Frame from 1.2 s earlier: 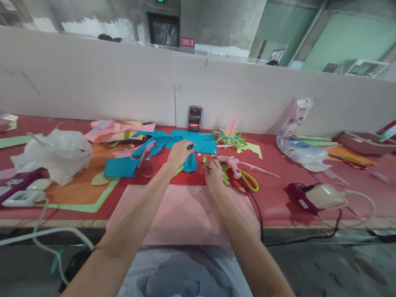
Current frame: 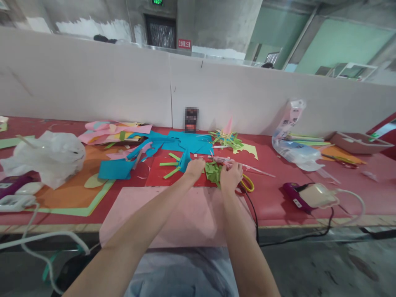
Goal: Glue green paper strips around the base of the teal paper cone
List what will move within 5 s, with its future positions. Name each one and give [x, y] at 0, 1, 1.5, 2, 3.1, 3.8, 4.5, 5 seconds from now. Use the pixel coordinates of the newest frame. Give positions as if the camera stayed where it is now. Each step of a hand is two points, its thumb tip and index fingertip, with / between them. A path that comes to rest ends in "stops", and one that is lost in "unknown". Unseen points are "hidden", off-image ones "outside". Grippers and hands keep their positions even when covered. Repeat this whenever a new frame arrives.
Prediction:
green paper strip: hidden hidden hidden [200, 166] [197, 175] [195, 178] stops
left hand: [200, 165]/[202, 165] [200, 164]/[202, 164] [201, 162]/[203, 162] [196, 172]/[196, 173] [197, 177]/[194, 179] [194, 174]/[195, 177] [193, 173]/[195, 174] [193, 173]/[195, 172]
right hand: [227, 166]/[227, 164] [224, 169]/[231, 162] [225, 166]/[232, 161] [205, 161]/[202, 168] [198, 166]/[199, 169] [197, 167]/[196, 168] [232, 163]/[236, 165] [225, 167]/[234, 166]

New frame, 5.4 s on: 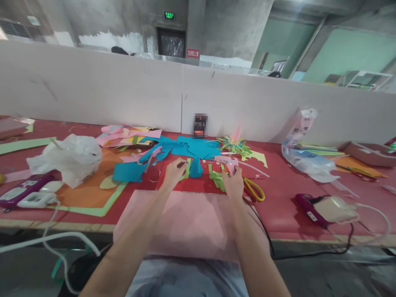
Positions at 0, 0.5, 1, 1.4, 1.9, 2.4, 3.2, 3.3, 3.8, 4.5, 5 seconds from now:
pink hot glue gun: [229, 163] [215, 169] [212, 170] [212, 170] [212, 169] [211, 169] [235, 166] [236, 167] [238, 172] stops
green paper strip: [188, 168] [184, 176] [185, 178] [185, 178] [185, 177] [186, 178] [185, 178] [186, 178] [189, 177] [194, 183] [194, 180]
left hand: [186, 165]/[188, 165] [183, 170]/[185, 171] [185, 171]/[187, 173] [185, 171]/[186, 173] [185, 171]/[187, 173] [185, 171]/[186, 173] [185, 171]/[187, 173] [185, 171]/[187, 173] [189, 170]/[190, 172] [196, 176]/[196, 176] [194, 173]/[193, 174]
right hand: [223, 170]/[233, 167] [214, 176]/[221, 171] [213, 178]/[218, 172] [213, 178]/[218, 172] [214, 177]/[218, 172] [214, 177]/[218, 172] [233, 170]/[240, 170] [233, 171]/[241, 171] [226, 169]/[224, 168] [195, 181]/[196, 185] [194, 183]/[195, 186]

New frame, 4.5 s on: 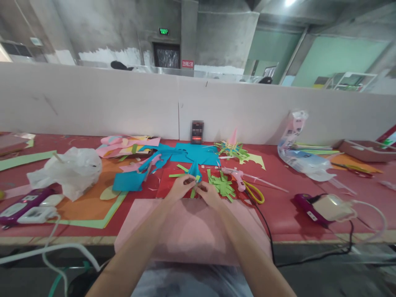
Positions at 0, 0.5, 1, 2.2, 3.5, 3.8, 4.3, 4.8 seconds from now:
left hand: [195, 182]/[195, 182] [193, 179]/[193, 180] [194, 180]/[191, 183] [190, 175]/[188, 178] [190, 178]/[190, 178] stops

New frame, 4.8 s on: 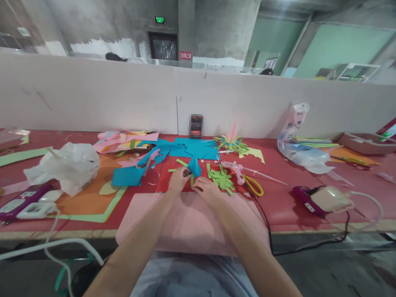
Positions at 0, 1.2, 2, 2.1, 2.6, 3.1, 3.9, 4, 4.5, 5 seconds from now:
left hand: [190, 175]/[190, 173] [191, 177]/[193, 176] [187, 176]/[189, 174] [187, 175]/[188, 174] [187, 176]/[188, 174] [186, 174]/[188, 172] [187, 173]/[189, 174] [187, 173]/[188, 173] [190, 159]/[189, 156] [196, 158]/[194, 154]
right hand: [194, 187]/[192, 189] [195, 187]/[192, 190] [200, 182]/[194, 176] [200, 182]/[192, 175] [197, 183]/[192, 177] [196, 183]/[191, 178] [199, 179]/[193, 174] [199, 177]/[193, 175] [216, 168]/[214, 166] [219, 168]/[216, 165]

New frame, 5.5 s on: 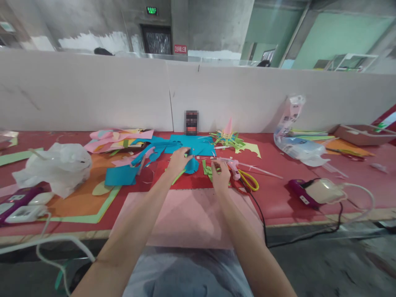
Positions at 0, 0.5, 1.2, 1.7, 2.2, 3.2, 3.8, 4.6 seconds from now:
pink hot glue gun: [232, 166] [232, 166] [232, 166] [232, 166] [232, 166] [224, 156] [212, 161] [209, 164]
left hand: [193, 156]/[193, 152] [194, 152]/[196, 149] [204, 176]/[207, 174] [203, 173]/[207, 174] [201, 173]/[207, 174] [183, 164]/[181, 161] [188, 168]/[186, 165] [187, 168]/[187, 167]
right hand: [215, 164]/[212, 162] [233, 163]/[236, 163] [227, 168]/[237, 166] [226, 169]/[236, 168] [227, 168]/[237, 167] [216, 162]/[225, 159] [206, 166]/[209, 163] [204, 169]/[206, 163]

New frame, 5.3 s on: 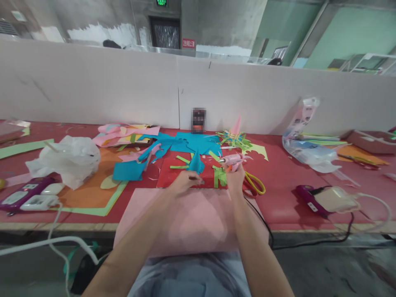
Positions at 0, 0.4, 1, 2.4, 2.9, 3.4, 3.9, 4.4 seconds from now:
pink hot glue gun: [233, 161] [239, 160] [231, 162] [224, 160] [226, 158] [216, 162] [213, 165] [212, 165]
green paper strip: [195, 178] [195, 178] [195, 178] [198, 189] stops
left hand: [203, 182]/[202, 184] [202, 213]/[205, 213] [196, 168]/[200, 170] [198, 179]/[201, 182] [188, 175]/[186, 170] [185, 172]/[187, 168] [188, 174]/[190, 171] [187, 174]/[190, 172]
right hand: [224, 163]/[227, 161] [232, 162]/[237, 159] [224, 165]/[227, 162] [216, 167]/[227, 164] [218, 164]/[227, 164] [216, 170]/[221, 163] [216, 174]/[219, 165] [216, 173]/[218, 165]

